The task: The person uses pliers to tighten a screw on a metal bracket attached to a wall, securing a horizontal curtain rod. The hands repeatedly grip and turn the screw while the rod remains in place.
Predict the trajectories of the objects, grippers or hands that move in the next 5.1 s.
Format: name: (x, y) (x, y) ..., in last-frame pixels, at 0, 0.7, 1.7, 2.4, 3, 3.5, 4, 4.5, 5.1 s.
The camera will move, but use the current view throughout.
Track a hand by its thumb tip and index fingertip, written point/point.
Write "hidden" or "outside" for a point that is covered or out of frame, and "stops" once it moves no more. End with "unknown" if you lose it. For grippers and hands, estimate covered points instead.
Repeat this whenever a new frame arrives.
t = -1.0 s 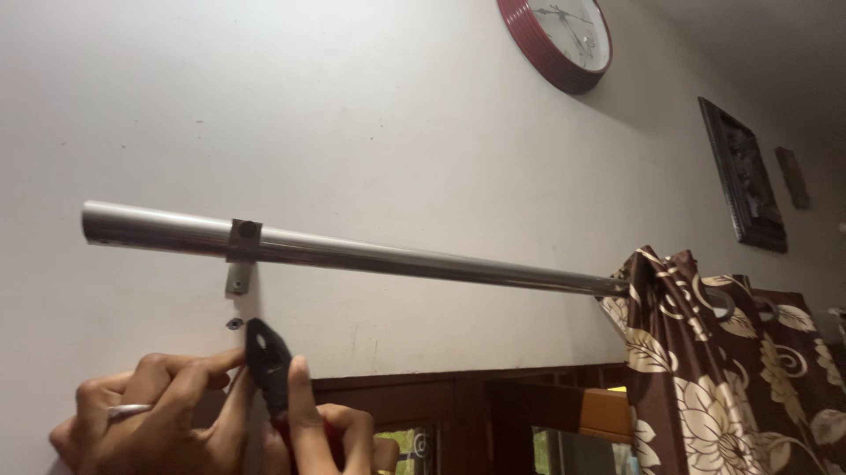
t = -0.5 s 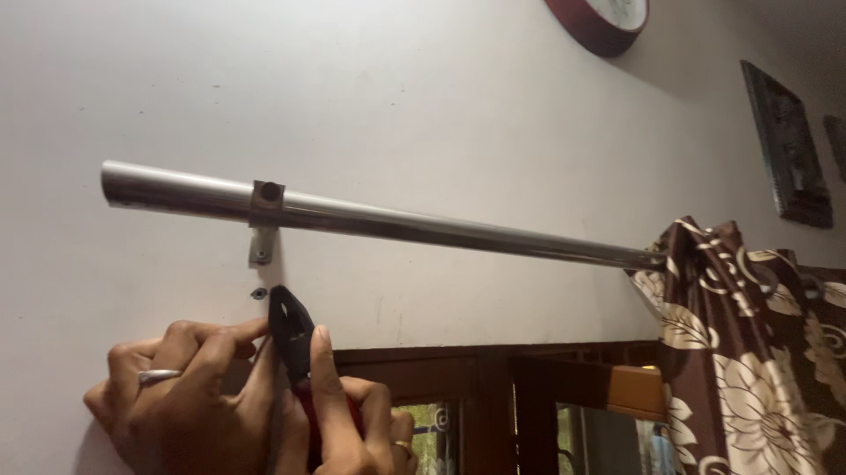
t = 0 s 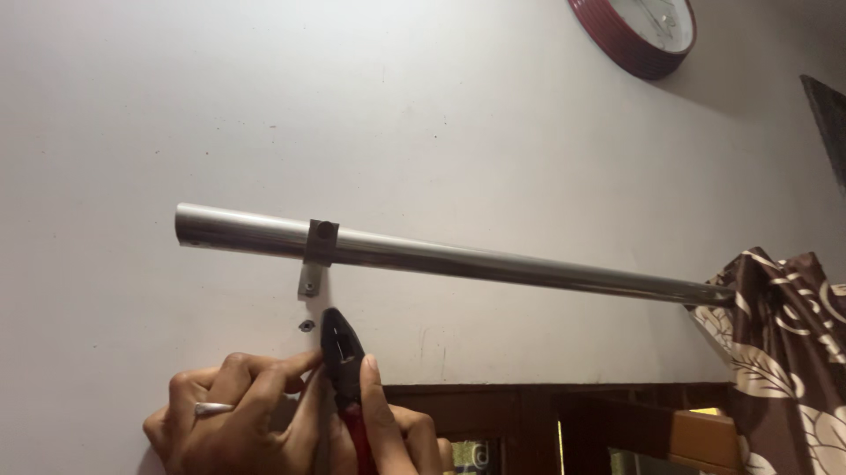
left hand: (324, 380)/(306, 369) (325, 377)/(306, 372) (322, 343)/(306, 357) (319, 364)/(306, 356) (323, 387)/(309, 368) (325, 389)/(322, 364) (330, 407)/(317, 383) (328, 406)/(317, 385) (327, 403)/(324, 381)
right hand: (342, 432)/(375, 371) (349, 427)/(370, 365) (350, 412)/(372, 352) (336, 415)/(358, 354) (335, 411)/(359, 350) (340, 428)/(362, 362) (338, 432)/(353, 369) stops

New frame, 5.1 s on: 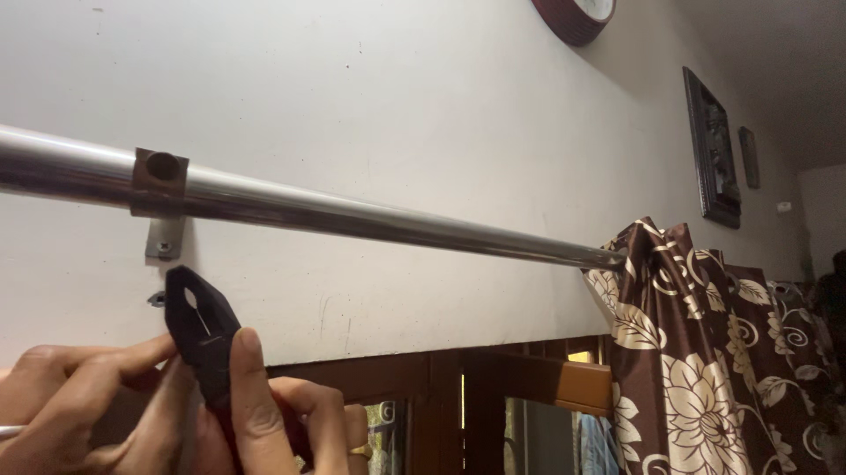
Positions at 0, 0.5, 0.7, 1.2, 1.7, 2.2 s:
left hand: (198, 385)/(194, 357) (196, 365)/(186, 342) (198, 364)/(179, 339) (200, 366)/(195, 346) (198, 350)/(171, 328) (185, 374)/(171, 351)

